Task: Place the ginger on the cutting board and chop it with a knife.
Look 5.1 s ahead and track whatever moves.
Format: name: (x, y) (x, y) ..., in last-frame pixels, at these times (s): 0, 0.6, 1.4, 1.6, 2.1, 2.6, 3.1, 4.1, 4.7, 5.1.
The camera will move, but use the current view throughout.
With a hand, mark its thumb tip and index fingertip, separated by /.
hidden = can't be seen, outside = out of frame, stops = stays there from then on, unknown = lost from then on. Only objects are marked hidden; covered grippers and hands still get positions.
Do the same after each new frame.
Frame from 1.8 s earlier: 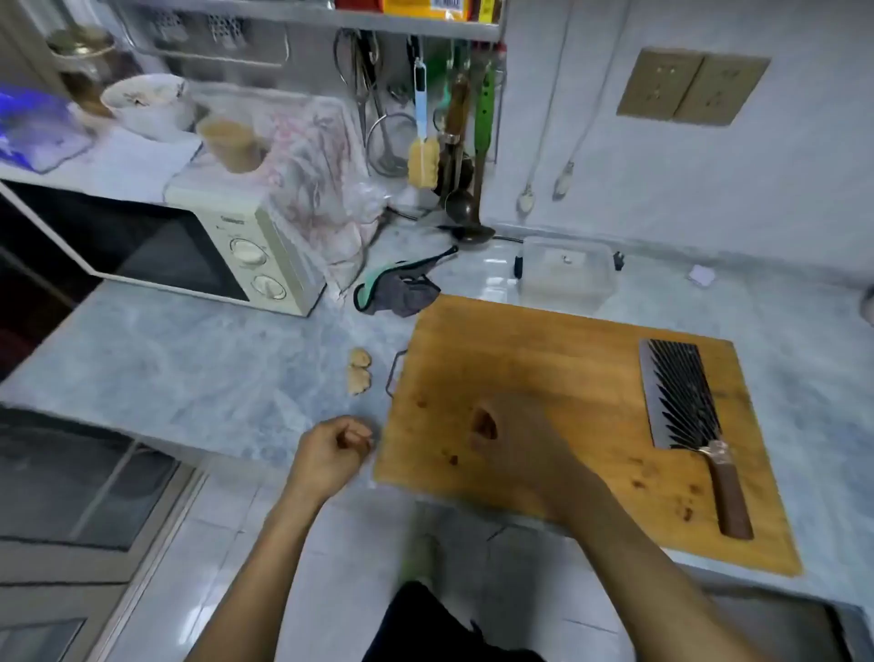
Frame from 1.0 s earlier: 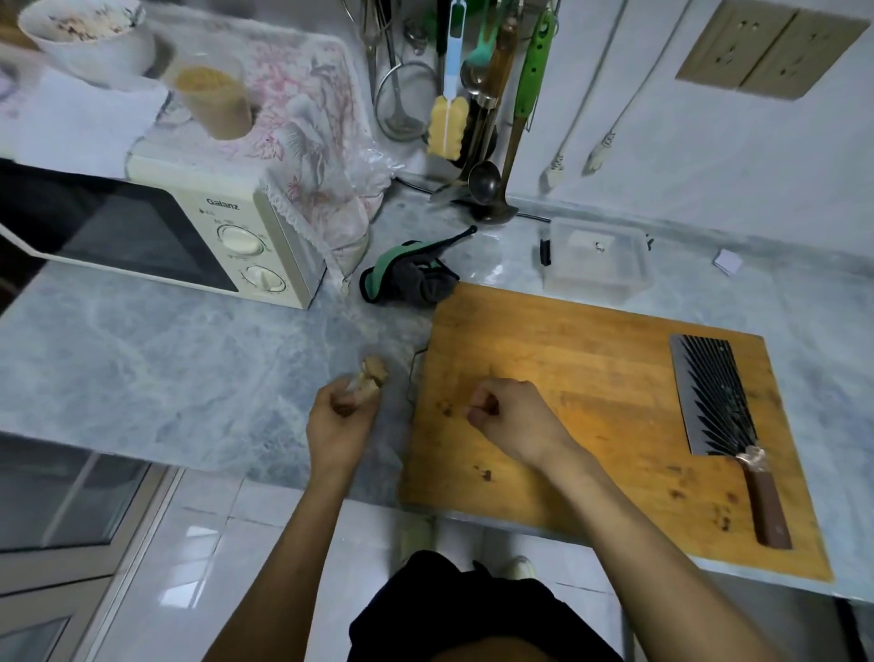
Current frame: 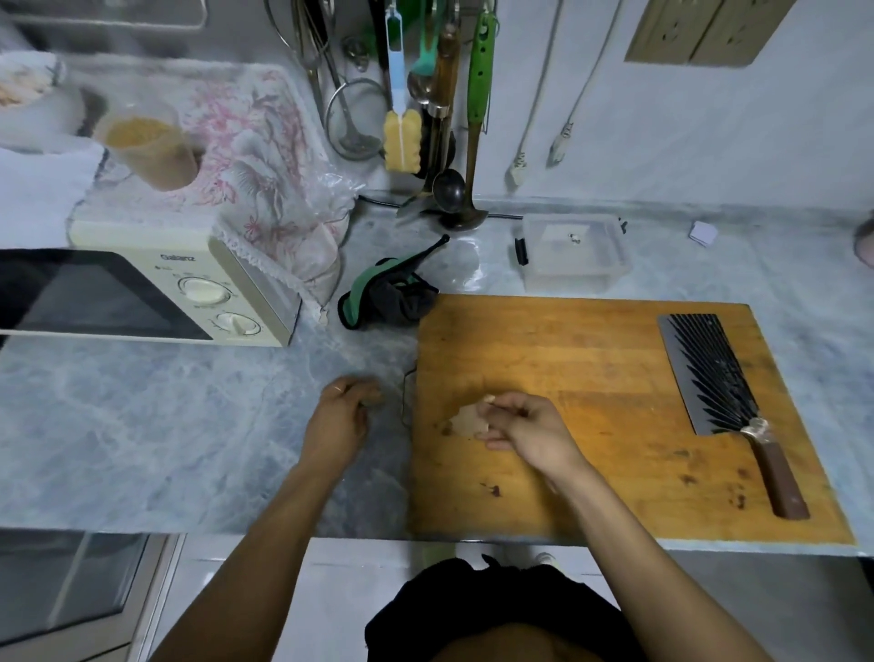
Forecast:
larger ginger piece: (468, 422) (645, 427) (688, 414) (682, 415) (675, 404) (679, 395) (691, 395) hidden hidden hidden
smaller ginger piece: (452, 396) (555, 398) (542, 384) stops
cleaver with black patterned blade: (712, 386) (712, 386) (706, 377) (709, 378) (703, 360) (671, 365) (672, 366) (664, 375) (673, 373) (666, 372)
left hand: (354, 417)/(373, 393) (567, 406)/(544, 384) (658, 433)/(664, 404) (656, 432)/(663, 410) (648, 424)/(653, 404) (661, 416)/(664, 398) (667, 415)/(662, 394) (677, 414)/(671, 400) (670, 414)/(666, 400) (671, 414)/(663, 398)
right hand: (478, 405)/(477, 409) (640, 411)/(643, 417) (754, 439)/(771, 421) (762, 453)/(774, 449) (773, 431)/(768, 423) (757, 424)/(730, 385) (758, 398)/(779, 431) (772, 409)/(746, 422) (774, 409)/(773, 431) (760, 404)/(764, 427)

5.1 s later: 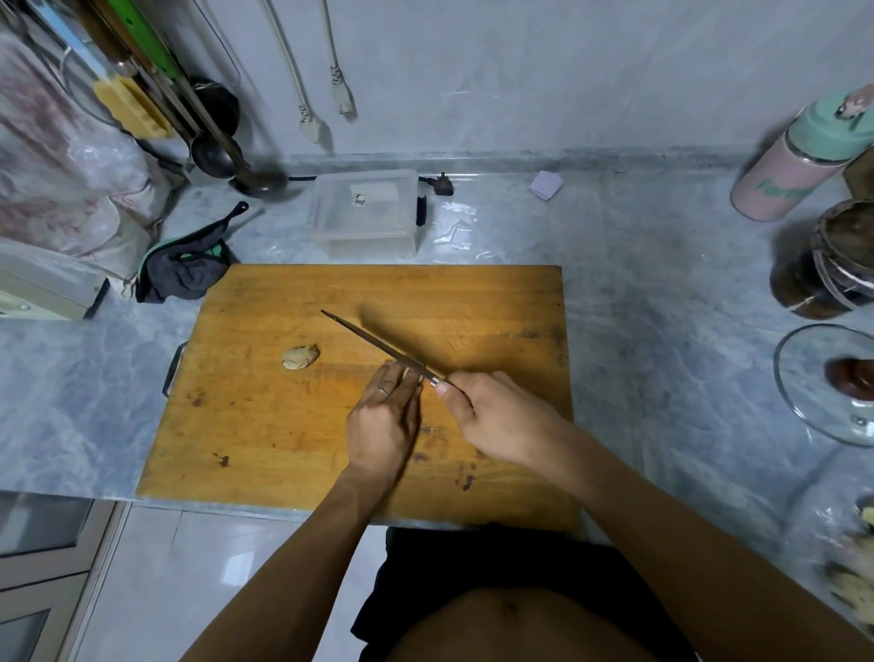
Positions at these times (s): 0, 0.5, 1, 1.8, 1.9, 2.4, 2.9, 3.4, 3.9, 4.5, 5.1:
cleaver with black patterned blade: (380, 345) (382, 341) (430, 335) (401, 349) (395, 345) (384, 346) (433, 339) (419, 349) (406, 351) (402, 351) (390, 350)
left hand: (411, 389)/(416, 372) (413, 392)/(416, 372) (408, 397)/(410, 373) (413, 395)/(412, 375) (412, 394)/(411, 374) (408, 399)/(413, 378) (409, 394)/(411, 369) (407, 382)/(394, 378) (404, 380)/(404, 371) stops
right hand: (435, 381)/(450, 406) (439, 377)/(448, 407) (474, 366)/(492, 408) (454, 385)/(477, 425) (448, 384)/(473, 420) (433, 393)/(442, 417) (479, 376)/(489, 418) (463, 381)/(481, 423) (453, 386)/(475, 427) (453, 392)/(476, 434) (445, 399)/(463, 436)

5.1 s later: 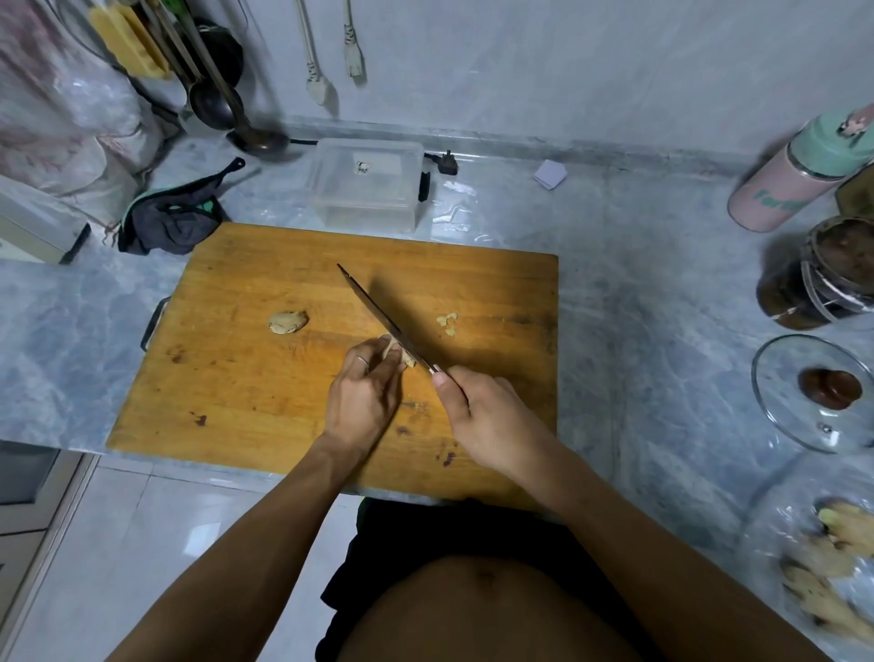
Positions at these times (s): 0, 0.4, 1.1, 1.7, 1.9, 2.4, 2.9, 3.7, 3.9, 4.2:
cleaver with black patterned blade: (384, 318) (380, 311) (378, 314) (414, 324) (401, 329) (415, 323) (396, 325) (385, 313) (403, 319) (447, 325)
left hand: (398, 363)/(396, 348) (397, 363)/(394, 347) (395, 364)/(393, 347) (392, 372)/(395, 352) (394, 370)/(396, 352) (387, 361)/(397, 341) (394, 361)/(396, 351) (393, 365)/(395, 352) (391, 366)/(394, 351) (378, 373)/(396, 350)
right hand: (435, 372)/(449, 410) (429, 363)/(445, 399) (423, 366)/(428, 391) (458, 367)/(468, 410) (445, 373)/(461, 415) (457, 367)/(468, 410) (440, 370)/(453, 414) (428, 365)/(429, 392) (441, 359)/(435, 388) (478, 366)/(477, 405)

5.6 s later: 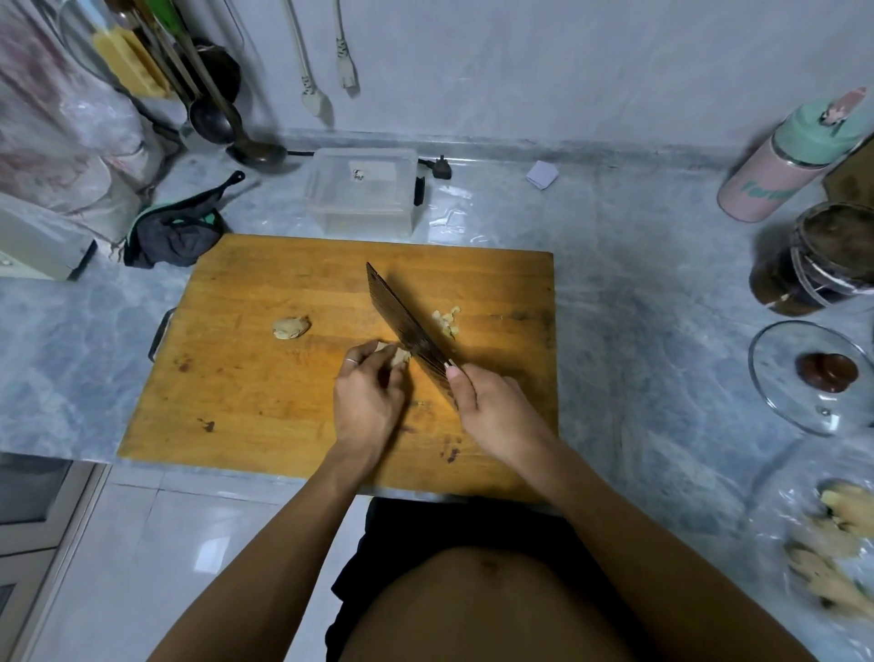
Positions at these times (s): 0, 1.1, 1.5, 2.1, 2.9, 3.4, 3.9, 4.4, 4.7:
cleaver with black patterned blade: (407, 328) (408, 324) (395, 327) (400, 323) (392, 324) (396, 324) (394, 321) (381, 316) (380, 317)
left hand: (396, 368)/(391, 349) (383, 363)/(379, 351) (395, 347)/(390, 347) (391, 342)/(392, 341) (395, 341)/(393, 341) (395, 338)/(392, 337) (393, 348)/(390, 339) stops
right hand: (449, 362)/(455, 401) (451, 360)/(464, 400) (440, 367)/(453, 405) (447, 370)/(462, 410) (441, 373)/(453, 413) (445, 372)/(461, 411) (441, 372)/(455, 409) (425, 366)/(430, 393) (425, 364)/(430, 390)

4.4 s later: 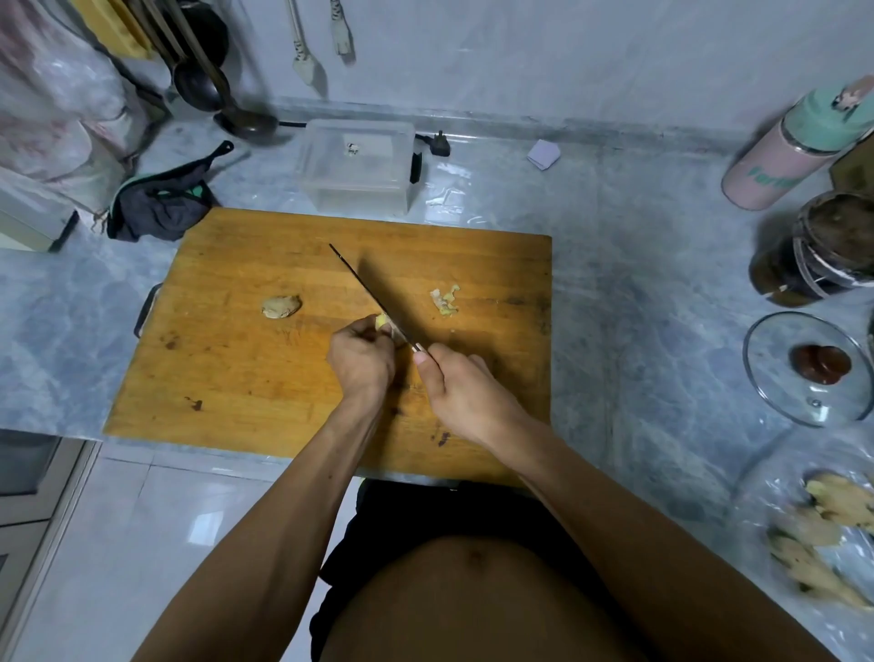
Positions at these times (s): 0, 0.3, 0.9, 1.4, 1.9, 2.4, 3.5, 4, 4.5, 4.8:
larger ginger piece: (389, 329) (389, 330) (390, 331) (383, 342) (381, 350) (389, 344) (394, 335) stops
cleaver with black patterned blade: (373, 298) (372, 299) (417, 292) (409, 298) (412, 294) (414, 304) (408, 297) (399, 306) stops
left hand: (384, 334)/(387, 327) (382, 332)/(383, 324) (380, 331)/(384, 320) (363, 341)/(366, 327) (382, 352)/(377, 331) (396, 353)/(383, 337) (386, 342)/(389, 333) (390, 333)/(398, 327) stops
right hand: (418, 350)/(422, 377) (418, 348)/(422, 374) (460, 343)/(471, 385) (461, 357)/(461, 368) (461, 356)/(479, 391) (462, 358)/(473, 389) (455, 343)/(462, 381) (447, 353)/(458, 394) stops

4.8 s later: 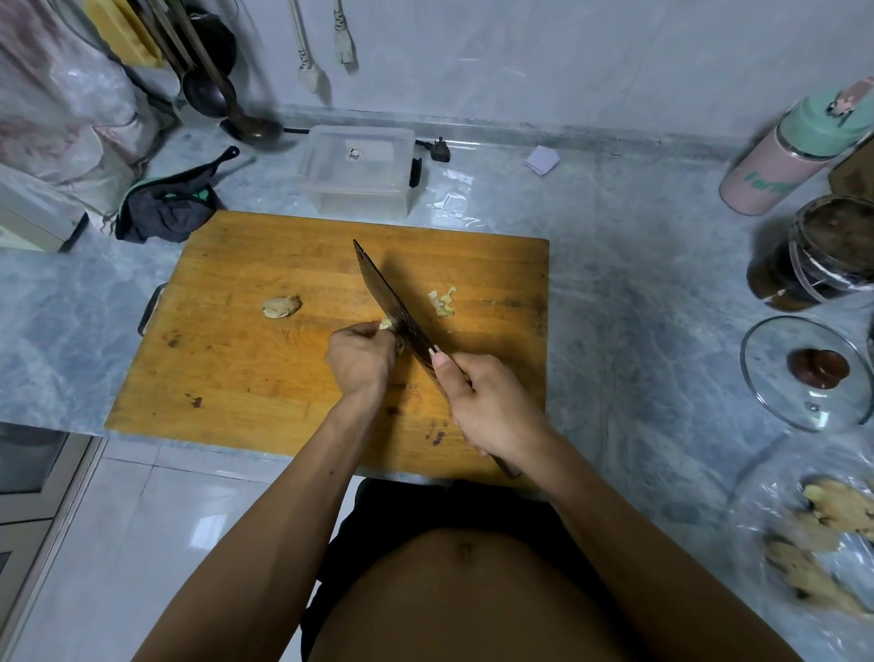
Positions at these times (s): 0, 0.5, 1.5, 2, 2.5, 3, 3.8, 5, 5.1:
larger ginger piece: (392, 333) (391, 330) (389, 335) (382, 341) (379, 349) hidden hidden (369, 341) (364, 337)
cleaver with black patterned blade: (392, 303) (382, 301) (374, 299) (409, 303) (415, 313) (427, 350) (493, 248) (391, 301) (392, 301)
left hand: (385, 332)/(396, 329) (385, 335)/(395, 327) (375, 339)/(388, 330) (374, 348)/(381, 338) (339, 297)/(340, 280) (443, 316)/(439, 316) (438, 306)/(432, 280) (390, 354)/(363, 330) (388, 348)/(359, 328)
right hand: (436, 350)/(447, 393) (424, 358)/(441, 398) (411, 356)/(427, 395) (442, 340)/(450, 382) (453, 363)/(460, 340) (464, 395)/(460, 347) (529, 314)/(517, 329) (433, 355)/(429, 360) (434, 354)/(430, 356)

